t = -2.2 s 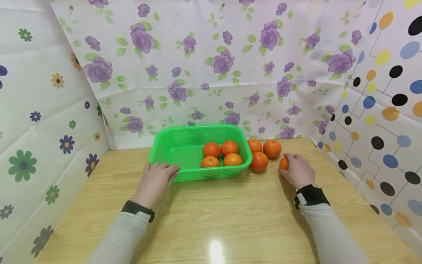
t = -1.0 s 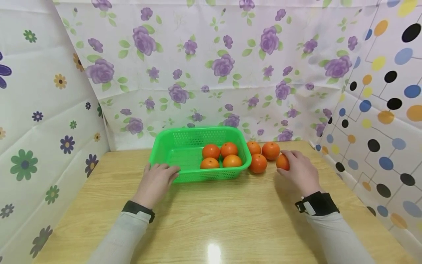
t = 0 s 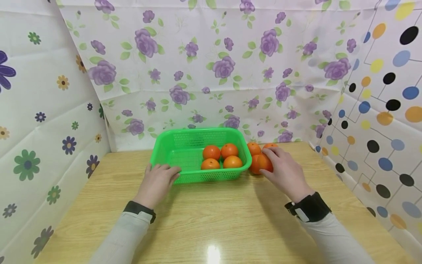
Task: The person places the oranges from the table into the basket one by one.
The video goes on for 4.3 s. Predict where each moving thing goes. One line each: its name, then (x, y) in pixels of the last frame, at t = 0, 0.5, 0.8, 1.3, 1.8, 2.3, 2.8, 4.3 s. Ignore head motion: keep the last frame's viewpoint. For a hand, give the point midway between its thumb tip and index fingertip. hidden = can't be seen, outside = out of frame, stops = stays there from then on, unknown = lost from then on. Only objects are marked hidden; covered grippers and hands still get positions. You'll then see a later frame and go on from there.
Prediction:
orange: (265, 162) (251, 162) (241, 161) (229, 159) (217, 154) (203, 153) (193, 154) (191, 163)
right hand: (257, 160) (243, 160) (234, 160) (221, 159) (209, 155) (196, 152) (186, 153) (184, 163)

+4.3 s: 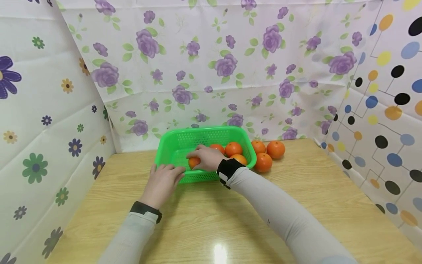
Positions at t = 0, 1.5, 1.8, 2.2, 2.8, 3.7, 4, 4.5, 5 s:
right hand: (188, 163) (190, 162) (193, 161) (200, 158) (215, 156) (240, 156) (247, 155) (257, 156) (260, 161)

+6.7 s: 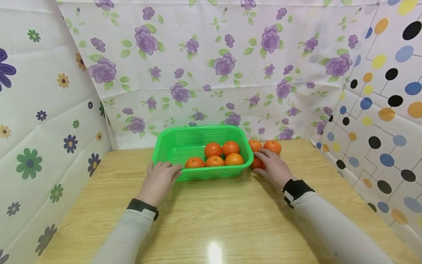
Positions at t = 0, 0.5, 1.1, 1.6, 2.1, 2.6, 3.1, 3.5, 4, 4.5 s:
orange: (258, 162) (258, 162) (258, 162) (258, 162) (259, 163) (259, 163) (263, 160) (267, 155) (256, 151) (228, 146)
right hand: (250, 161) (250, 160) (250, 160) (250, 161) (250, 161) (251, 162) (257, 160) (261, 156) (250, 152) (222, 148)

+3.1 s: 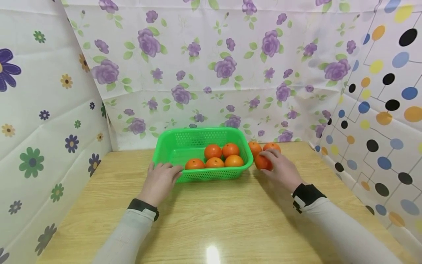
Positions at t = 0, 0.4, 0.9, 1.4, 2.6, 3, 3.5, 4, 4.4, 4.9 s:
orange: (263, 162) (267, 157) (256, 152) (229, 148) (178, 155) (175, 157) (175, 163) stops
right hand: (257, 162) (261, 158) (250, 153) (222, 149) (172, 155) (169, 159) (170, 163) (176, 160) (198, 150) (226, 148)

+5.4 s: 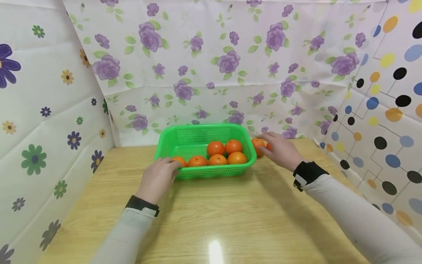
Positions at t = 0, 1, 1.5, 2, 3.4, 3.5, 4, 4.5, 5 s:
right hand: (254, 143) (269, 147) (270, 145) (267, 145) (267, 147) (267, 147) (267, 148) (268, 149) (270, 150)

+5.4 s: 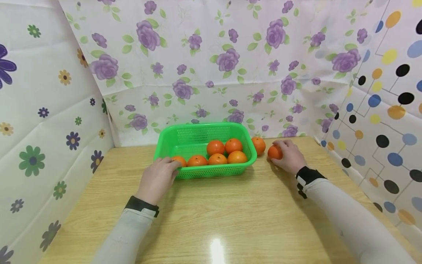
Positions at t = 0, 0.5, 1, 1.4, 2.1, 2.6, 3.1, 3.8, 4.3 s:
orange: (275, 153) (272, 150) (266, 146) (255, 143) (231, 143) (216, 145) (206, 144) (197, 144) (193, 144)
right hand: (269, 151) (265, 149) (259, 145) (249, 144) (225, 145) (211, 144) (201, 144) (192, 142) (188, 142)

